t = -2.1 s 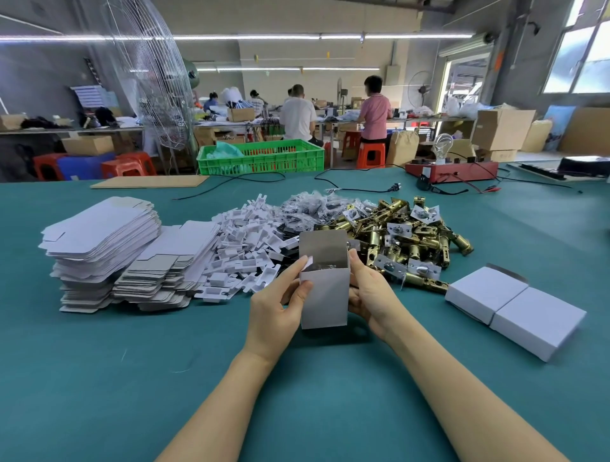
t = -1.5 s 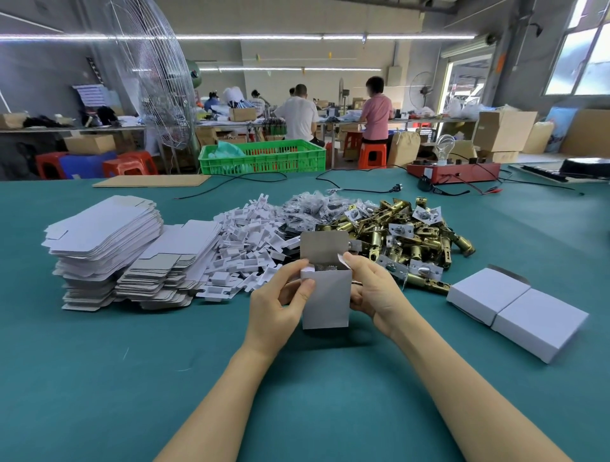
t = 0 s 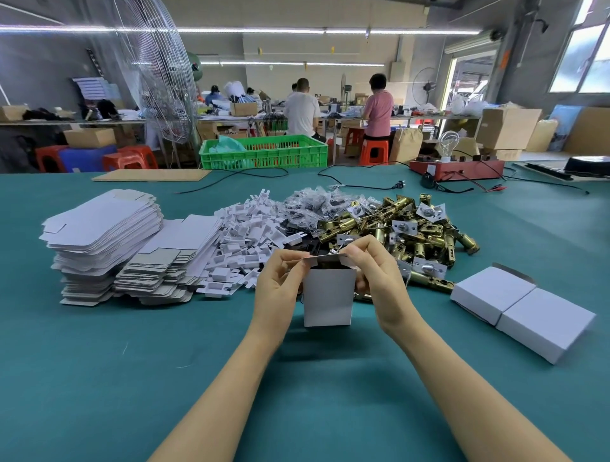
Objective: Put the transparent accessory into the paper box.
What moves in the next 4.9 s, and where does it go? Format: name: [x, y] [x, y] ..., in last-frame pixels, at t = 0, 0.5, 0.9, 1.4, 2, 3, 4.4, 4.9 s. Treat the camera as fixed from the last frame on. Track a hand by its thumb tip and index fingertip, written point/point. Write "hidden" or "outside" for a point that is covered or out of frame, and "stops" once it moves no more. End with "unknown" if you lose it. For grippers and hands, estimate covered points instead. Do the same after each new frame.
left hand: [305, 258]/[311, 258] [313, 258]/[318, 257] [311, 259]/[321, 252] [312, 257]/[322, 255] [312, 257]/[322, 260] [323, 270]/[327, 265] [328, 279]/[324, 267] [301, 264]/[304, 279]
right hand: [346, 249]/[346, 261] [343, 251]/[337, 249] [341, 255]/[339, 259] [342, 258]/[340, 261] [343, 253]/[341, 266] [346, 256]/[338, 258] [340, 258]/[337, 275] [331, 273]/[335, 291]

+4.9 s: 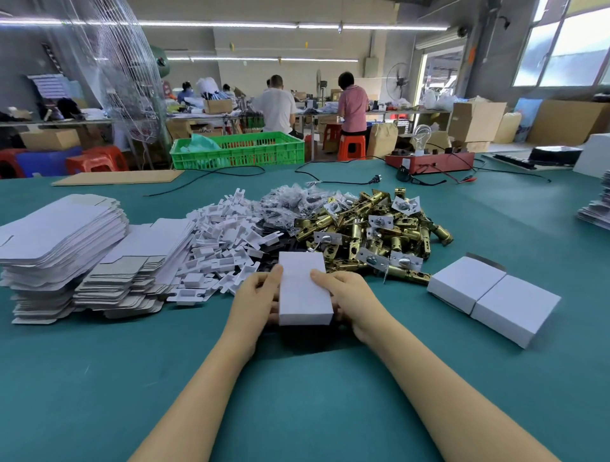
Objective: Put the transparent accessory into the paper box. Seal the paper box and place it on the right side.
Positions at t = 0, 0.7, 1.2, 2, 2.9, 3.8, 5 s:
white paper box: [304, 288] [441, 274] outside [587, 341] [597, 368] [584, 359] [584, 359]
left hand: [277, 264]/[282, 280] [291, 280]/[295, 297] [292, 282]/[296, 297] [294, 283]/[297, 299] [294, 283]/[298, 298] [293, 284]/[298, 297] [186, 253]/[160, 238]
right hand: [309, 272]/[314, 290] [437, 257]/[445, 272] outside [598, 318]/outside [518, 354]/[517, 292] [374, 259]/[380, 250] [376, 258]/[382, 258]

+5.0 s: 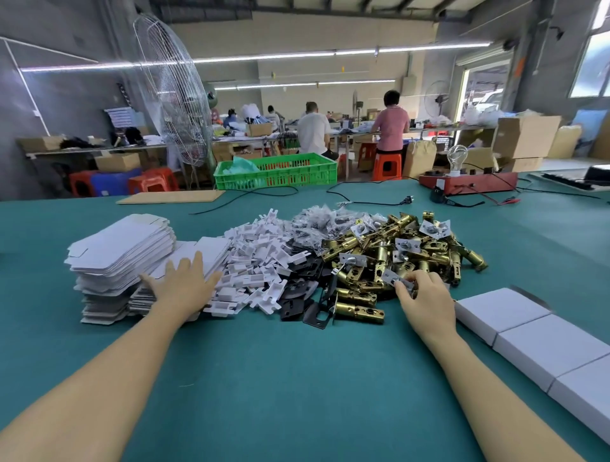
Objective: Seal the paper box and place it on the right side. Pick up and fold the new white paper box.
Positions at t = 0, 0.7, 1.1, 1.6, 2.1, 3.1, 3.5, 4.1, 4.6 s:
white paper box: [193, 257] [225, 228] [303, 280] [352, 285] [343, 282] [353, 294] [347, 287] [341, 292] [334, 296]
left hand: [220, 269]/[199, 254] [194, 220]/[198, 240] [274, 287]/[288, 302] [332, 307]/[306, 278] [325, 304]/[313, 277] [344, 313]/[333, 289] [329, 309]/[325, 290] [344, 306]/[327, 279] [354, 317]/[306, 277]
right hand: [399, 281]/[405, 282] [405, 280]/[416, 275] [337, 278]/[343, 282] [370, 290]/[367, 280] [353, 293]/[365, 274] [357, 284]/[362, 269] [346, 287]/[364, 262] [341, 298]/[354, 291] [334, 298]/[342, 296]

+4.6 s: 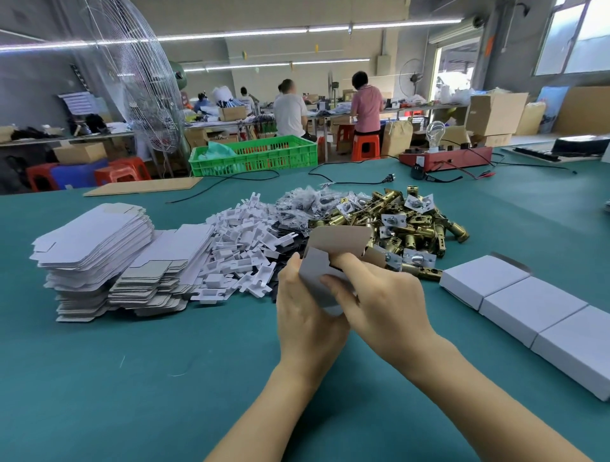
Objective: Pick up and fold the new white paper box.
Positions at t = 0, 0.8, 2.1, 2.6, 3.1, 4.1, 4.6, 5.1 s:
white paper box: [329, 271] [320, 274] [333, 280] [341, 273] [349, 273] [341, 280] [336, 279] [342, 280]
left hand: [348, 292]/[297, 256] [353, 285]/[312, 257] [325, 265]/[322, 254] [346, 276]/[336, 268] [346, 279]/[350, 270] [337, 278]/[327, 238] [332, 278]/[320, 242] [335, 279]/[326, 241]
right hand: [329, 273]/[336, 271] [322, 276]/[330, 262] [342, 273]/[340, 262] [346, 261]/[345, 264] [366, 242]/[353, 235] [356, 250]/[346, 234] [349, 257]/[353, 230] [351, 257]/[359, 242]

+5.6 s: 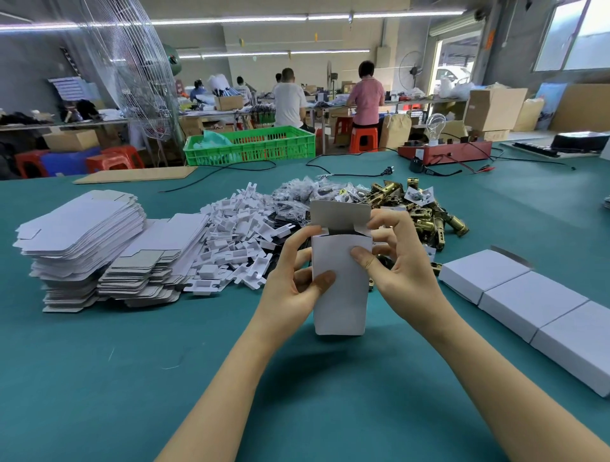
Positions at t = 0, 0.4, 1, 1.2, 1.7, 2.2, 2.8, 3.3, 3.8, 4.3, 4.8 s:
white paper box: [340, 274] [341, 279] [340, 281] [340, 286] [351, 291] [353, 293] [354, 296] [353, 300] [351, 303] [359, 300] [365, 305]
left hand: [331, 270]/[325, 230] [330, 269]/[324, 229] [320, 240]/[323, 230] [315, 226]/[317, 236] [321, 226]/[328, 220] [323, 231]/[329, 232] [325, 236]/[333, 236] [326, 239]/[335, 238] [325, 243]/[334, 242] [350, 258]/[353, 235] [356, 265]/[350, 250]
right hand: [350, 249]/[366, 227] [353, 246]/[350, 232] [356, 233]/[348, 227] [347, 238]/[342, 229] [357, 230]/[351, 227] [362, 229]/[352, 228] [369, 233]/[360, 233] [364, 238]/[358, 235] [363, 239]/[356, 241] [375, 223]/[373, 239] [373, 226]/[368, 241]

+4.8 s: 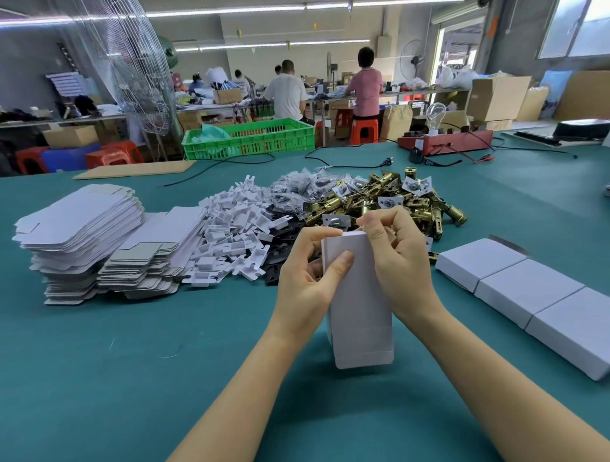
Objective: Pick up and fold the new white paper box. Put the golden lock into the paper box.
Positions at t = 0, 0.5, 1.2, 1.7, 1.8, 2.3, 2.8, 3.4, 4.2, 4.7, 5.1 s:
white paper box: [358, 292] [344, 293] [324, 282] [369, 253] [367, 253] [331, 264] [323, 263] [297, 263] [310, 263] stops
golden lock latch: hidden hidden hidden hidden hidden hidden hidden hidden hidden [399, 208] [376, 175]
left hand: [350, 253]/[343, 238] [329, 240]/[331, 237] [287, 233]/[294, 231] [356, 295]/[371, 263] [363, 305]/[367, 280] [338, 283]/[314, 243] [332, 270]/[320, 251] [311, 262]/[293, 248] [322, 270]/[308, 249] stops
right hand: [366, 214]/[362, 229] [343, 234]/[340, 232] [338, 239]/[344, 235] [386, 211]/[335, 237] [378, 220]/[339, 243] [339, 247]/[329, 242] [325, 258]/[330, 259] [416, 236]/[419, 231] [381, 219]/[394, 224] [373, 213]/[386, 205] [379, 155]/[391, 148]

